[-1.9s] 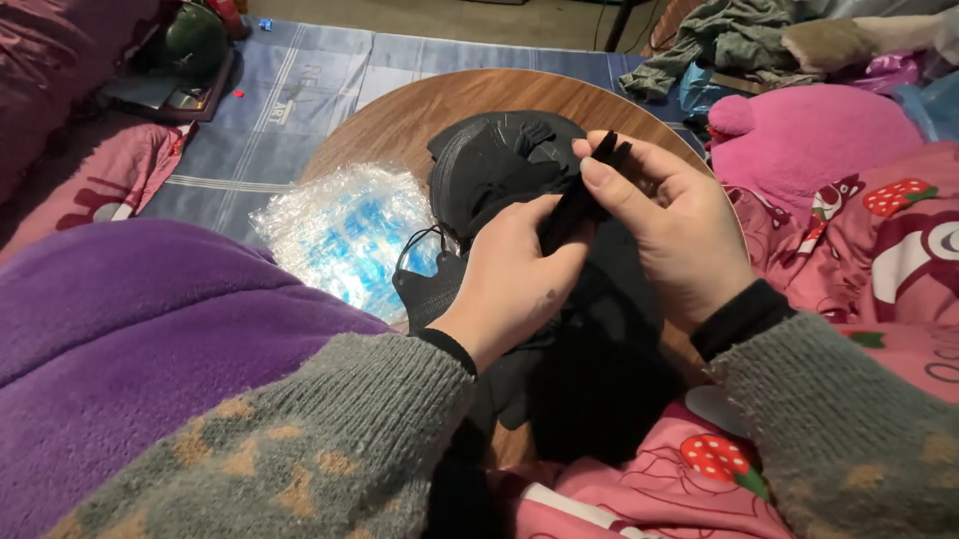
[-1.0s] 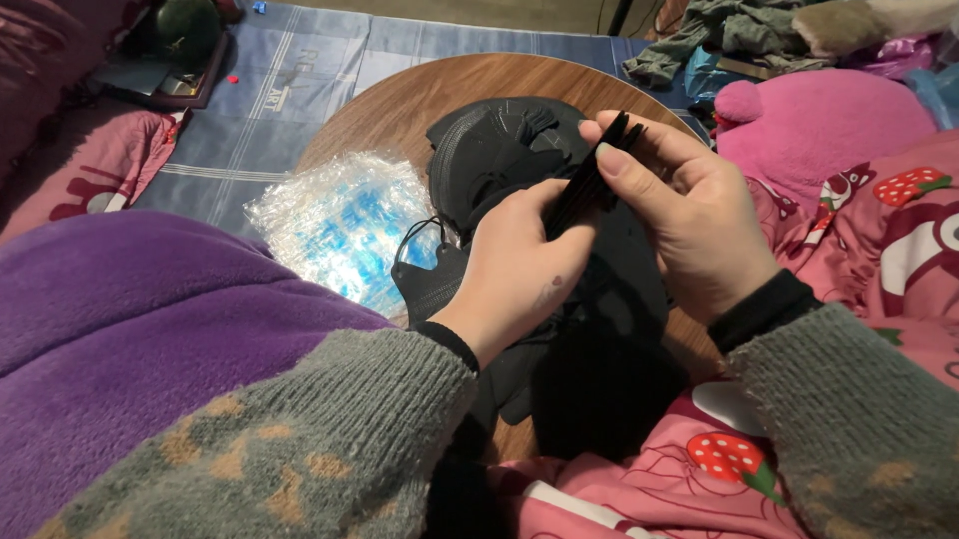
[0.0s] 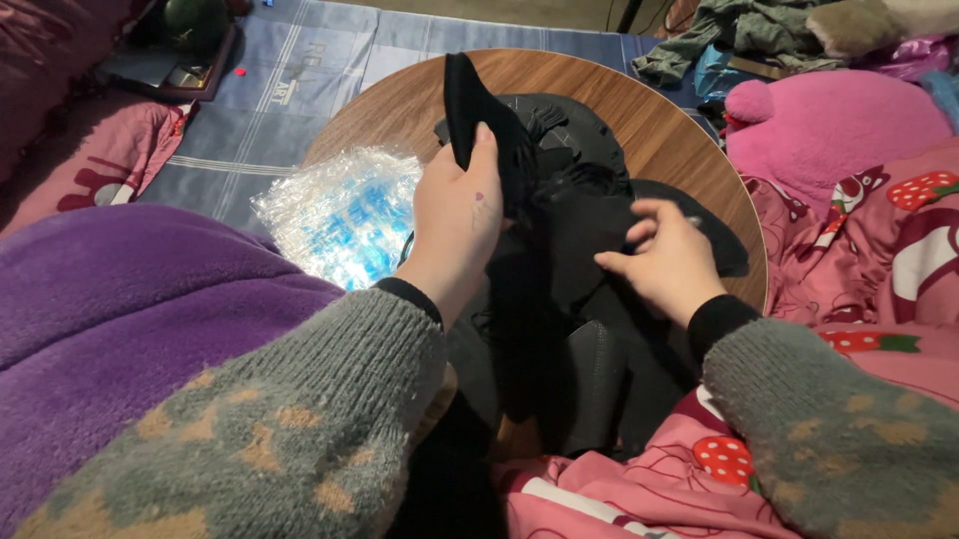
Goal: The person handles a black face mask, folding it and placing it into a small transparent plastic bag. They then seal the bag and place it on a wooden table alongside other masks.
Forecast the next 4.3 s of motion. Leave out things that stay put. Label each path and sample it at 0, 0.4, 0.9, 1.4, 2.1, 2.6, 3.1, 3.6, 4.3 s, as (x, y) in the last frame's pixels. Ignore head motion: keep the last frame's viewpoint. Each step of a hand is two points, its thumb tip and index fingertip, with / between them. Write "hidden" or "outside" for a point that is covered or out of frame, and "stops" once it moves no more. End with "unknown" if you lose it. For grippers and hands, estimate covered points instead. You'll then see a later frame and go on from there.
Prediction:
stack of black face masks: (482, 127) (493, 149) (526, 141) (564, 176) (508, 176) (494, 177) (561, 225) (605, 243) (584, 207)
black face mask: (592, 243) (677, 116) (576, 172) (600, 197) hidden hidden hidden hidden hidden
black face mask: hidden hidden hidden hidden (615, 363) (609, 351) (622, 248) (624, 244) hidden
left hand: (483, 128)/(488, 156) (493, 146)/(520, 181) (551, 160)/(542, 178) (592, 154)/(594, 207) (490, 145)/(509, 181) (470, 147)/(477, 183) (580, 175)/(623, 207) (621, 222)/(626, 250) (603, 223)/(597, 243)
right hand: (603, 262)/(638, 214) (661, 155)/(657, 158) (603, 178)/(649, 181) (622, 170)/(638, 169) (592, 310)/(615, 241) (597, 308)/(617, 290) (637, 175)/(652, 170) (624, 160)/(643, 146) (584, 211)/(584, 140)

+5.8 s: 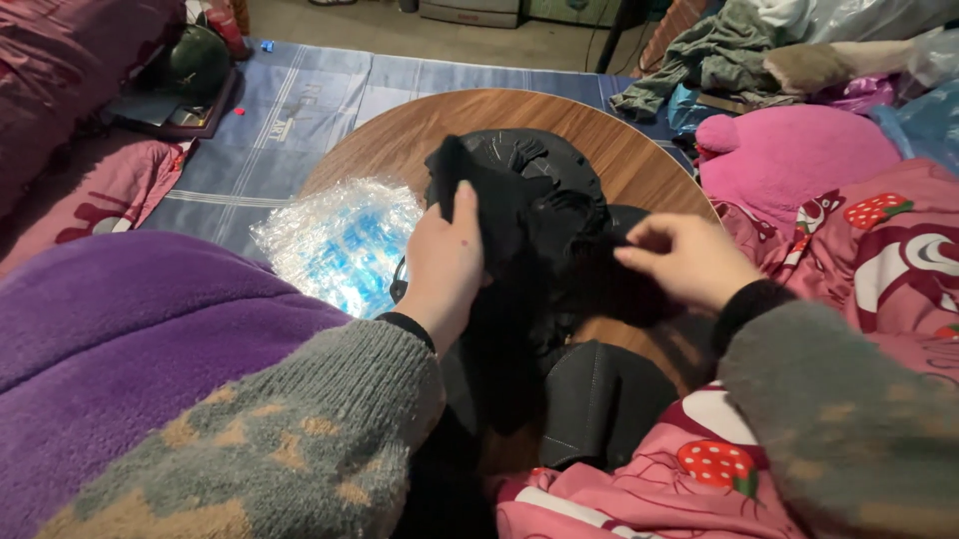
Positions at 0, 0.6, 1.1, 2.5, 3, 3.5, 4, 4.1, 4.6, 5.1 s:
stack of black face masks: (479, 202) (542, 226) (525, 212) (562, 265) (533, 225) (535, 231) (538, 234) (538, 234) (540, 238) (541, 242)
black face mask: (602, 266) (594, 262) (602, 204) hidden hidden hidden hidden hidden hidden hidden
black face mask: hidden hidden hidden hidden (651, 274) (651, 274) (644, 263) (638, 259) (635, 256) (624, 271)
left hand: (464, 182)/(473, 217) (554, 240)/(541, 262) (533, 175)/(557, 228) (583, 256)/(571, 286) (515, 190)/(521, 235) (534, 209)/(525, 246) (536, 216)/(532, 256) (534, 217)/(529, 254) (540, 219)/(531, 259) (545, 225)/(533, 263)
right hand: (622, 259)/(628, 246) (605, 228)/(615, 206) (643, 167)/(644, 156) (548, 230)/(536, 206) (611, 247)/(624, 221) (637, 298)/(693, 260) (653, 274)/(684, 252) (649, 254)/(676, 240) (652, 204)/(656, 179) (632, 234)/(644, 224)

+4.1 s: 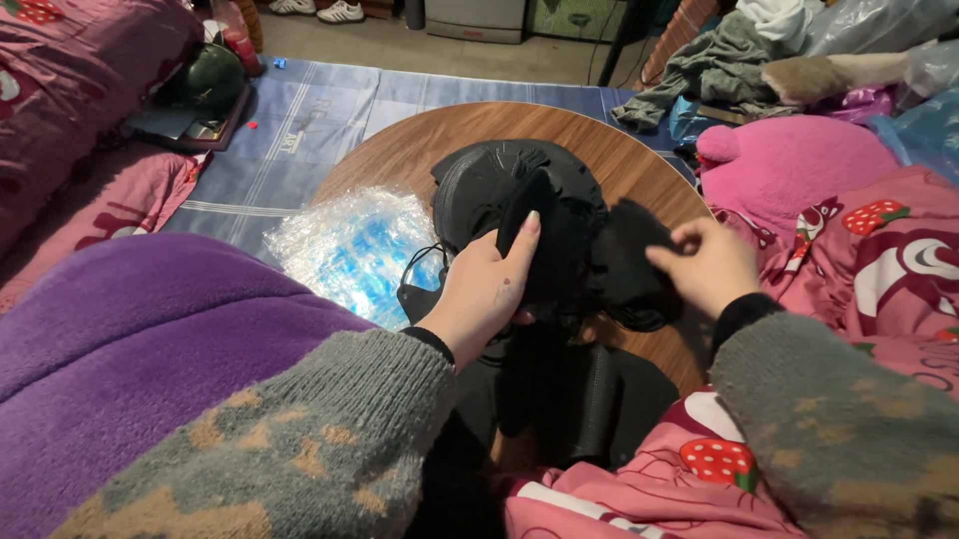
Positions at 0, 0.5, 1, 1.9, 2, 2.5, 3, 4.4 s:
stack of black face masks: (539, 235) (542, 239) (543, 243) (560, 266) (567, 278) (573, 291) stops
black face mask: (635, 258) (629, 250) (619, 263) (588, 269) hidden hidden hidden hidden
left hand: (536, 218)/(532, 255) (541, 220)/(534, 260) (546, 226)/(535, 264) (566, 259)/(550, 294) (571, 267)/(555, 302) (583, 304)/(565, 325) stops
right hand: (649, 258)/(676, 244) (650, 208)/(654, 184) (632, 237)/(643, 227) (603, 256)/(603, 245) (595, 266)/(592, 255) (581, 286)/(572, 281) stops

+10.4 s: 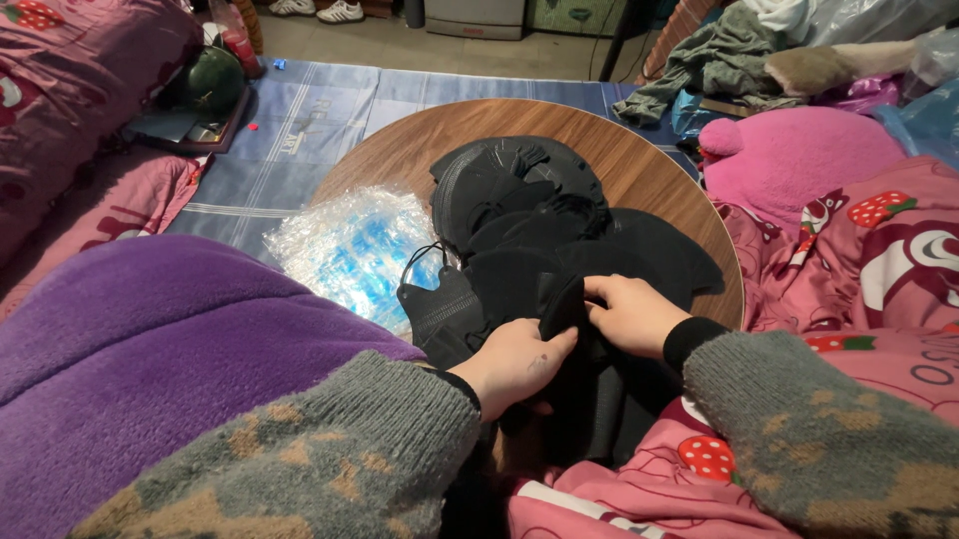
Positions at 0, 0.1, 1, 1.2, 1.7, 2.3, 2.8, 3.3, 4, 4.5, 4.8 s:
stack of black face masks: (563, 310) (563, 310) (543, 277) (540, 270) (534, 266) (530, 263) (517, 240) (547, 265) (553, 261) (546, 278) (546, 276)
black face mask: hidden hidden (601, 262) (635, 231) (605, 250) (596, 266) (582, 251) (582, 270) hidden hidden hidden
left hand: (583, 327)/(564, 354) (583, 327)/(564, 355) (557, 266)/(553, 294) (539, 256)/(538, 281) (544, 243)/(552, 276) (543, 216)/(559, 260) (528, 213)/(542, 247) (574, 237)/(579, 273) (582, 254)/(576, 279) (581, 280)/(575, 288) (573, 283)/(565, 292)
right hand: (580, 303)/(563, 294) (579, 303)/(564, 295) (628, 230)/(637, 231) (674, 179)/(680, 195) (636, 179)/(635, 210) (611, 214)/(622, 228) (610, 210)/(616, 205) (583, 219)/(587, 207) (558, 227)/(556, 196) (535, 248)/(528, 208) (536, 249)/(531, 205)

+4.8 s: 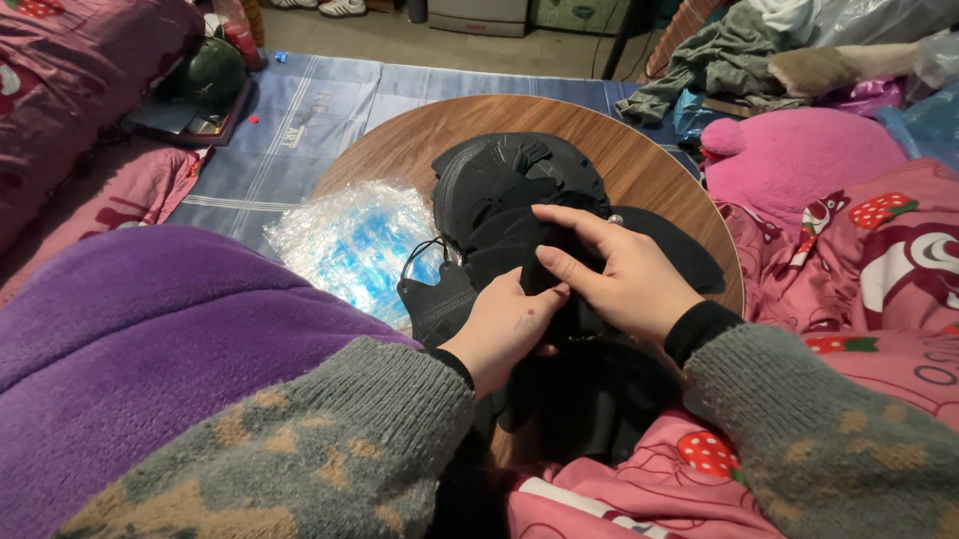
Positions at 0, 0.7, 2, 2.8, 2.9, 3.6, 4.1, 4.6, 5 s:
stack of black face masks: (548, 274) (551, 282) (550, 300) (563, 248) (563, 245) (560, 238) (557, 238) (557, 224) (477, 212)
black face mask: hidden hidden hidden hidden hidden hidden hidden (602, 254) (600, 274)
left hand: (576, 281)/(567, 290) (571, 307)/(566, 315) (575, 327)/(567, 339) (573, 262)/(569, 271) (572, 262)/(566, 264) (571, 259)/(567, 240) (567, 263)/(564, 238) (567, 258)/(569, 253) (488, 209)/(483, 227)
right hand: (539, 246)/(535, 202) (538, 258)/(536, 237) (536, 280)/(532, 264) (547, 246)/(567, 189) (550, 243)/(569, 184) (565, 234)/(579, 176) (567, 230)/(578, 176) (604, 212)/(594, 210) (617, 283)/(653, 255)

